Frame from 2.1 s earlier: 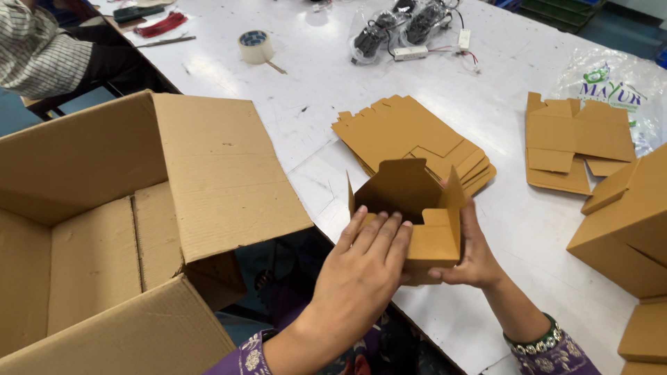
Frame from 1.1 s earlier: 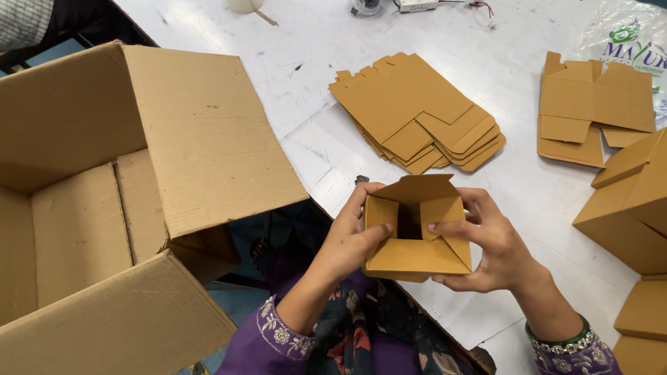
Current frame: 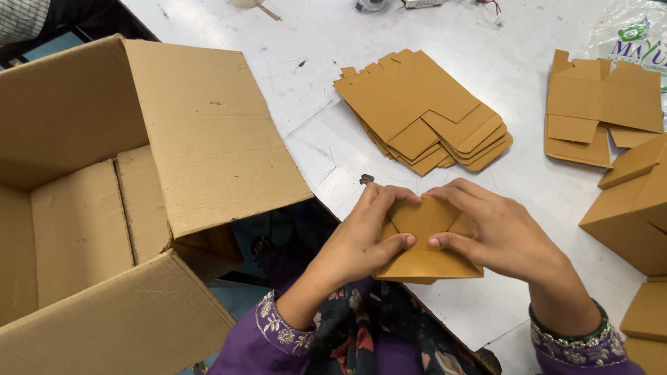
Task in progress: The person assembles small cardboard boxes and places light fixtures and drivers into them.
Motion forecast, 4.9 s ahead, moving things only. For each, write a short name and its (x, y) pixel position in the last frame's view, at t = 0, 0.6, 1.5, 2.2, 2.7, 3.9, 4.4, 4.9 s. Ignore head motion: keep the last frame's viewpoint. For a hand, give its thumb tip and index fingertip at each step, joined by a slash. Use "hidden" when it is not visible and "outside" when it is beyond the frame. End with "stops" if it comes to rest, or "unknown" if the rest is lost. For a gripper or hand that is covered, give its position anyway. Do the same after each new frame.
small brown cardboard box: (429, 240) (417, 240) (403, 186) (433, 208) (391, 218) (408, 198) (357, 153) (359, 144)
plastic-wrapped light fixture: (372, 3) (372, 3) (372, 3) (372, 3) (372, 3) (372, 3) (453, 35) (512, 141)
white LED driver with wires: (422, 2) (422, 2) (422, 2) (422, 2) (422, 2) outside hidden hidden
left hand: (413, 240)/(416, 200) (421, 286)/(407, 196) (415, 265)/(414, 270) (413, 197)/(404, 200) (344, 150)/(339, 137) (354, 201)/(349, 195) (370, 197)/(313, 151) (375, 189)/(319, 141)
right hand: (425, 240)/(426, 196) (429, 233)/(438, 202) (432, 208)/(476, 141) (411, 244)/(431, 176) (405, 263)/(415, 180) (393, 13)/outside outside (574, 133)/(572, 136)

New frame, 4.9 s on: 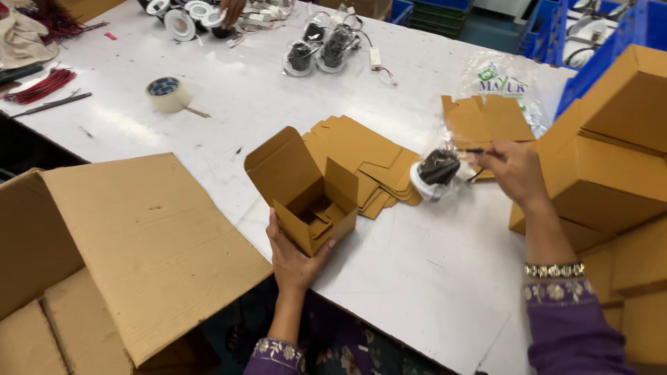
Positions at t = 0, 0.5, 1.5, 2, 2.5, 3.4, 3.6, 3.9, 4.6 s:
small brown cardboard box: (310, 203) (308, 202) (315, 210) (365, 235) (378, 236) (380, 236) (378, 238) (375, 236) (370, 251)
plastic-wrapped light fixture: (436, 172) (456, 239) (453, 245) (417, 237) (379, 258) (383, 255) (383, 281) stops
white LED driver with wires: hidden hidden hidden hidden (451, 306) (447, 315) (447, 315) (448, 322) (485, 176)
left hand: (334, 241)/(271, 210) (333, 242)/(270, 211) (339, 251)/(276, 214) (396, 284)/(338, 244) (397, 292)/(342, 247) (396, 291)/(340, 242) (389, 294)/(336, 241) (375, 301)/(319, 241) (382, 304)/(395, 284)
right hand: (479, 156)/(479, 158) (467, 272)/(459, 200) (440, 213)/(442, 206) (441, 200)/(446, 200) (384, 223)/(374, 215) (381, 255)/(365, 234) (426, 289)/(437, 215) (444, 341)/(447, 304) (484, 190)/(498, 162)

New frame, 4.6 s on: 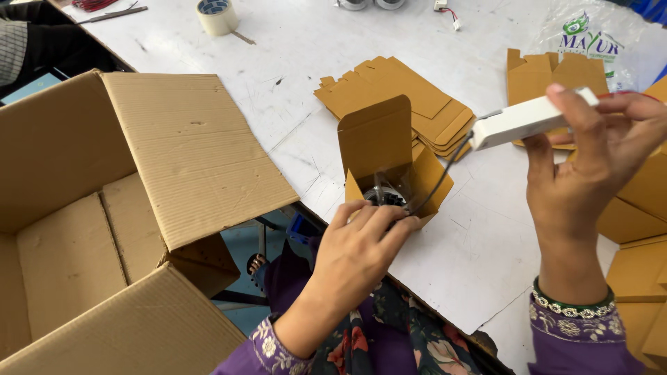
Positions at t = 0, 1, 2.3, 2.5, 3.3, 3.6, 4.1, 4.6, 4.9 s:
white LED driver with wires: (532, 118) (387, 156) (369, 194) (370, 198) (397, 190) stops
left hand: (397, 235)/(414, 218) (434, 245)/(433, 221) (323, 191)/(320, 173) (315, 179)/(317, 166) (386, 210)/(392, 200) (376, 242)/(370, 247) (378, 219)/(373, 227) (360, 215)/(357, 208) (378, 231)/(378, 229)
right hand: (528, 140)/(552, 107) (392, 163)/(376, 139) (375, 202)/(360, 190) (382, 196)/(362, 200) (421, 242)/(412, 236) (422, 235)/(415, 232) (412, 221)/(405, 218) (401, 243)/(392, 229) (420, 222)/(418, 202)

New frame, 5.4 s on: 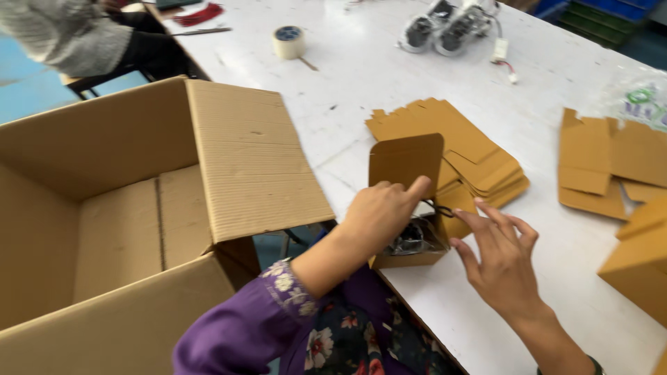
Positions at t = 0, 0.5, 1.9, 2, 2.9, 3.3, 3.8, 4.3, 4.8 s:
small brown cardboard box: (412, 214) (404, 208) (401, 218) (400, 219) (401, 217) (403, 219) (401, 222) (399, 224) (404, 241)
white LED driver with wires: (421, 209) (416, 206) (393, 215) hidden hidden hidden hidden hidden hidden
left hand: (408, 201)/(414, 190) (404, 208)/(402, 197) (379, 213)/(365, 182) (391, 217)/(378, 193) (361, 210)/(345, 176) (395, 232)/(365, 193) (380, 239)/(388, 219) (388, 223)/(350, 181) (387, 281)/(382, 228)
right hand: (451, 239)/(459, 211) (414, 252)/(422, 221) (408, 221)/(410, 190) (410, 218)/(415, 189) (416, 239)/(444, 185) (414, 234)/(438, 187) (416, 247)/(409, 219) (421, 232)/(440, 198) (434, 278)/(432, 234)

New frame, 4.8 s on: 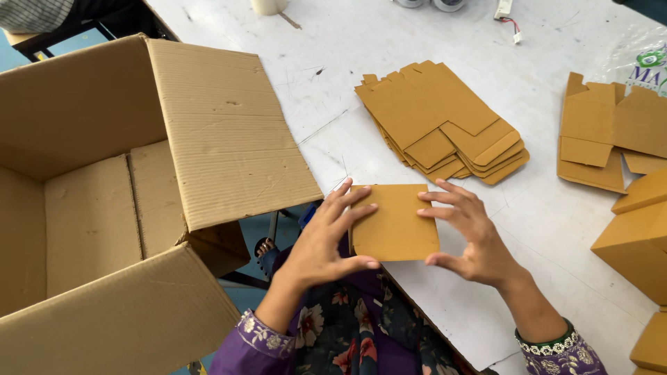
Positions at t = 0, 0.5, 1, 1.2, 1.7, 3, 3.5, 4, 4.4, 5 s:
small brown cardboard box: (394, 222) (390, 218) (389, 215) (386, 212) (375, 207) outside outside stops
small brown cardboard box: (438, 112) (438, 112) (438, 112) (438, 112) (438, 112) (438, 112) (439, 111) (407, 120) (436, 144) (462, 249)
left hand: (376, 267)/(370, 211) (380, 266)/(382, 218) (374, 246)/(382, 228) (371, 243)/(379, 228) (371, 244)/(367, 229) (663, 198)/outside (492, 147)/(493, 104) (381, 122)/(364, 84) (392, 117)/(387, 93) (377, 259)/(368, 256)
right hand: (424, 263)/(423, 217) (408, 250)/(416, 220) (409, 239)/(406, 225) (409, 236)/(404, 231) (384, 243)/(395, 234) unknown

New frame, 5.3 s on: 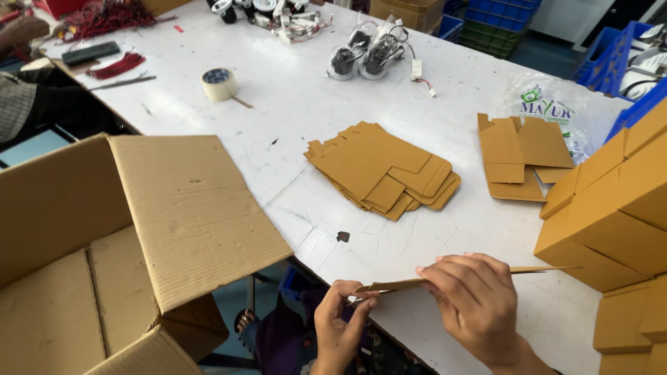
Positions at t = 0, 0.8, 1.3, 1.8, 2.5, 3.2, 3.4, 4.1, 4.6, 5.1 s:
small brown cardboard box: (427, 279) (430, 257) (427, 251) (413, 255) (394, 244) (399, 244) (386, 269) (391, 273) (395, 281) (398, 287)
left hand: (372, 297)/(365, 290) (377, 305)/(369, 280) (399, 312)/(380, 280) (386, 318)/(383, 291) (383, 320)/(387, 286) (411, 298)/(424, 259) (390, 296)/(405, 260) (371, 262)/(366, 232) (366, 271)/(377, 240) (387, 291)/(370, 264)
right hand: (423, 278)/(424, 265) (420, 260)/(411, 249) (405, 284)/(404, 224) (408, 337)/(388, 263) (417, 297)/(439, 213) (425, 303)/(420, 239) (415, 317)/(420, 232) (435, 322)/(414, 255) (429, 327)/(418, 270) (427, 331)/(413, 280)

